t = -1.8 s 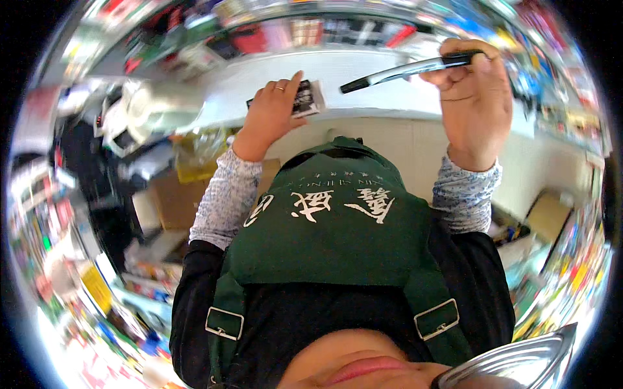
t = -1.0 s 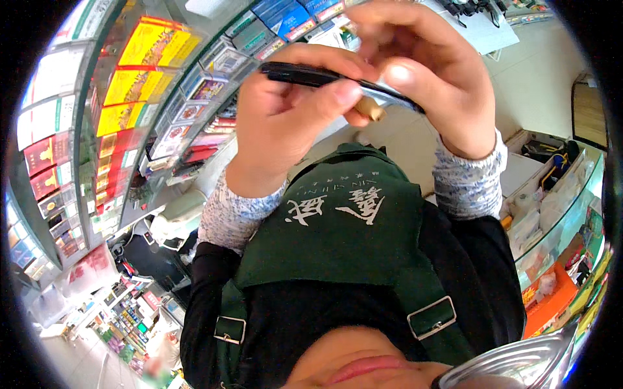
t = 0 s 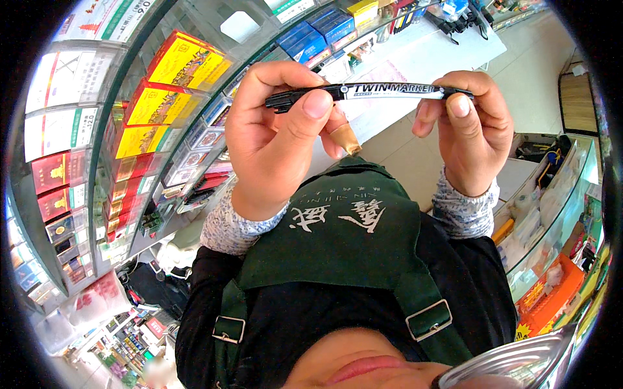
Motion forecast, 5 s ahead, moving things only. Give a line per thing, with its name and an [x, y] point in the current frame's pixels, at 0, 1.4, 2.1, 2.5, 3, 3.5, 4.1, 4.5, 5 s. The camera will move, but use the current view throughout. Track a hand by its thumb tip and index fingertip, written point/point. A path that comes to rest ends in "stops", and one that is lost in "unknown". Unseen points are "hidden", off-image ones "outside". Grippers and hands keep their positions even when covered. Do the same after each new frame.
black twin-tip marker pen: [370, 91] [224, 201] [179, 230] [174, 222] hidden hidden hidden hidden hidden
black and white marker box: hidden [241, 219] [221, 225] [216, 223] [206, 235] [210, 235] [212, 231] [212, 233] [210, 227]
left hand: [309, 100]/[310, 77] [253, 229]/[223, 223] [239, 234]/[215, 232] [235, 230]/[210, 234] [236, 224]/[216, 235] [234, 228]/[211, 245] [234, 230]/[211, 245] [232, 232]/[210, 247] [225, 242]/[224, 236]
right hand: [455, 101]/[436, 81] [221, 204]/[226, 202] [186, 232]/[173, 228] [190, 228]/[175, 227] [193, 244]/[180, 236] [189, 230]/[185, 224] [190, 218]/[187, 215] [190, 221]/[188, 219] [195, 216]/[182, 197]

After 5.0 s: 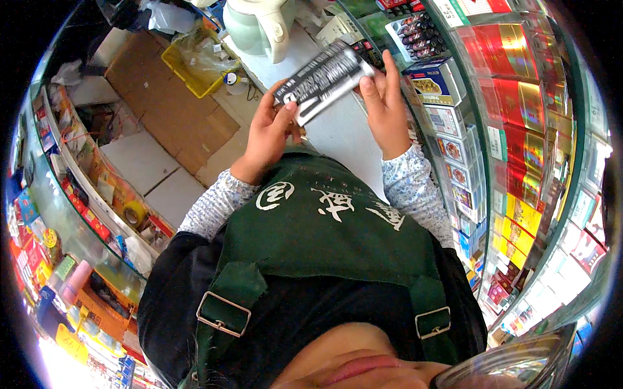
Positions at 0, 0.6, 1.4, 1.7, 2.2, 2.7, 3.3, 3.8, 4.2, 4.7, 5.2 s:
black and white marker box: [322, 82] [335, 26] hidden hidden hidden hidden hidden hidden hidden hidden hidden
dark bottle with green ring: hidden hidden hidden hidden hidden [167, 341] [167, 341] [167, 341] [167, 341] [167, 341] [186, 378]
left hand: [292, 102]/[287, 84] [335, 32]/[316, 16] [342, 1]/outside [308, 39]/[308, 16] [346, 148]/[349, 147] [385, 280]/[377, 272] [353, 324]/[348, 319] [333, 338]/[325, 337] [326, 339]/[316, 340] [294, 352]/[287, 356] [233, 369]/[220, 375]
right hand: [363, 80]/[382, 54] [372, 141]/[374, 122] [381, 183]/[377, 172] [372, 200]/[370, 194] [388, 239]/[387, 238] [390, 284]/[383, 266] [367, 330]/[366, 314] [343, 348]/[343, 336] [334, 347]/[332, 338] [266, 357]/[253, 355] [188, 345]/[166, 338]

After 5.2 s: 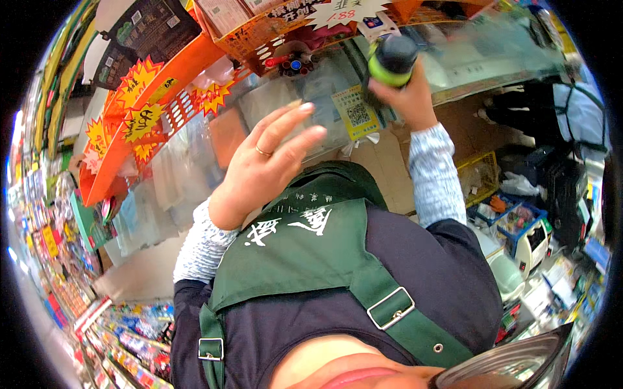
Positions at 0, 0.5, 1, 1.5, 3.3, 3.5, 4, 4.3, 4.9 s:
dark bottle with green ring: [389, 66] [290, 132] [127, 163] [116, 335] hidden hidden hidden hidden hidden
left hand: [296, 152]/[322, 133] [274, 160]/[302, 119] [221, 242]/[202, 225] [187, 382]/[150, 366] [97, 253]/[92, 244] [90, 232]/[86, 224] [71, 187]/[69, 182] [66, 163]/[64, 157] [61, 149]/[59, 144]
right hand: [368, 87]/[387, 53] [299, 165]/[278, 116] [239, 101]/[252, 61] [239, 157]/[231, 137] [94, 241]/[95, 238] [85, 227]/[85, 226] [69, 182]/[69, 181] [65, 156]/[65, 156] [58, 144]/[58, 143]

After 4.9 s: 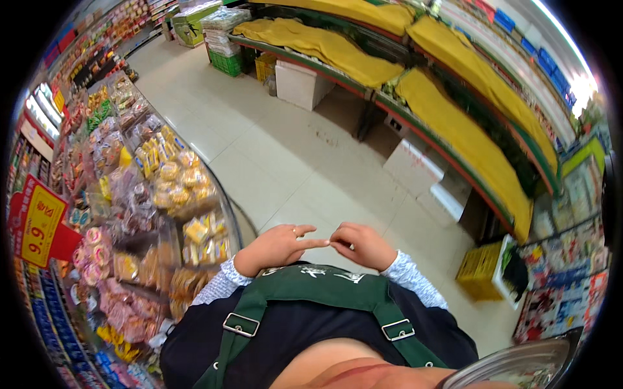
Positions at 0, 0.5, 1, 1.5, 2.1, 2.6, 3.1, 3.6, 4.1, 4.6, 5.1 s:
left hand: [302, 248]/[328, 241] [229, 142]/[233, 140] [193, 111]/[197, 109] [168, 85]/[170, 86] [163, 50]/[164, 53] [151, 63]/[150, 65] [145, 61]/[145, 63] [140, 69]/[140, 72] [135, 46]/[135, 48] [133, 56]/[132, 57] [141, 32]/[140, 34]
right hand: [336, 246]/[336, 241] [316, 128]/[314, 128] [269, 76]/[267, 80] unknown

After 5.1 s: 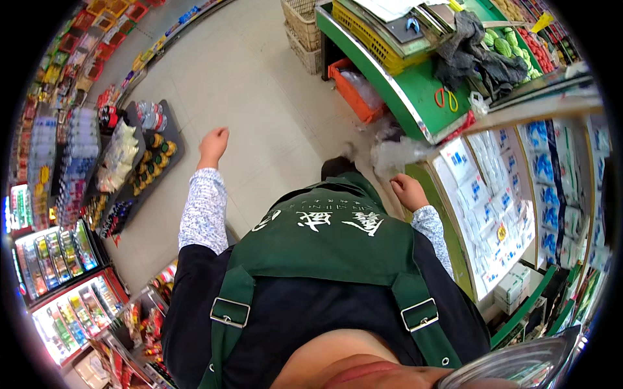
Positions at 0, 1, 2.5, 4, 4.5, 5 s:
left hand: [227, 132]/[226, 132] outside outside outside outside [348, 0]/outside
right hand: [395, 185]/[395, 182] [399, 22]/[401, 23] [395, 26]/[397, 21] [374, 0]/[367, 3] [381, 23]/[395, 4] [378, 18]/[381, 10]

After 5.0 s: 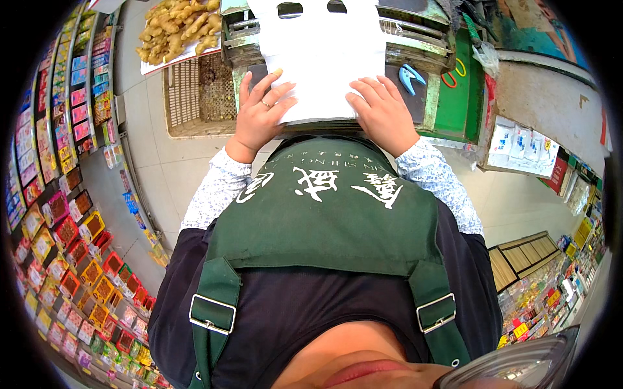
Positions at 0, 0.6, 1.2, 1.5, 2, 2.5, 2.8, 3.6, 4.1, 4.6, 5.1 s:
white sheet with two cut-out holes: [321, 54] [323, 46] [322, 52] [322, 52] [324, 49] [329, 44] [327, 47] [324, 49] [326, 46] [322, 48] [318, 46]
blue plastic clip: [411, 78] [411, 78] [411, 78] [411, 78] [411, 78] [411, 78] [411, 78] [415, 78] [351, 114] [349, 101] [341, 93]
left hand: [288, 110]/[298, 98] [293, 90]/[290, 84] [293, 83]/[290, 74] [298, 104]/[308, 90] [308, 89]/[306, 88] [296, 95]/[272, 87] [311, 90]/[311, 99] [333, 93]/[331, 102] [336, 88]/[332, 98] [335, 89]/[331, 96] [330, 86]/[327, 91]
right hand: [362, 109]/[351, 92] [376, 85]/[376, 79] [325, 115]/[315, 97] [330, 116]/[324, 95] [344, 120]/[350, 113] [319, 74]/[321, 94] [317, 79]/[316, 95] [412, 89]/[428, 68] [358, 112]/[345, 117] [355, 92]/[340, 102] [347, 96]/[343, 101]

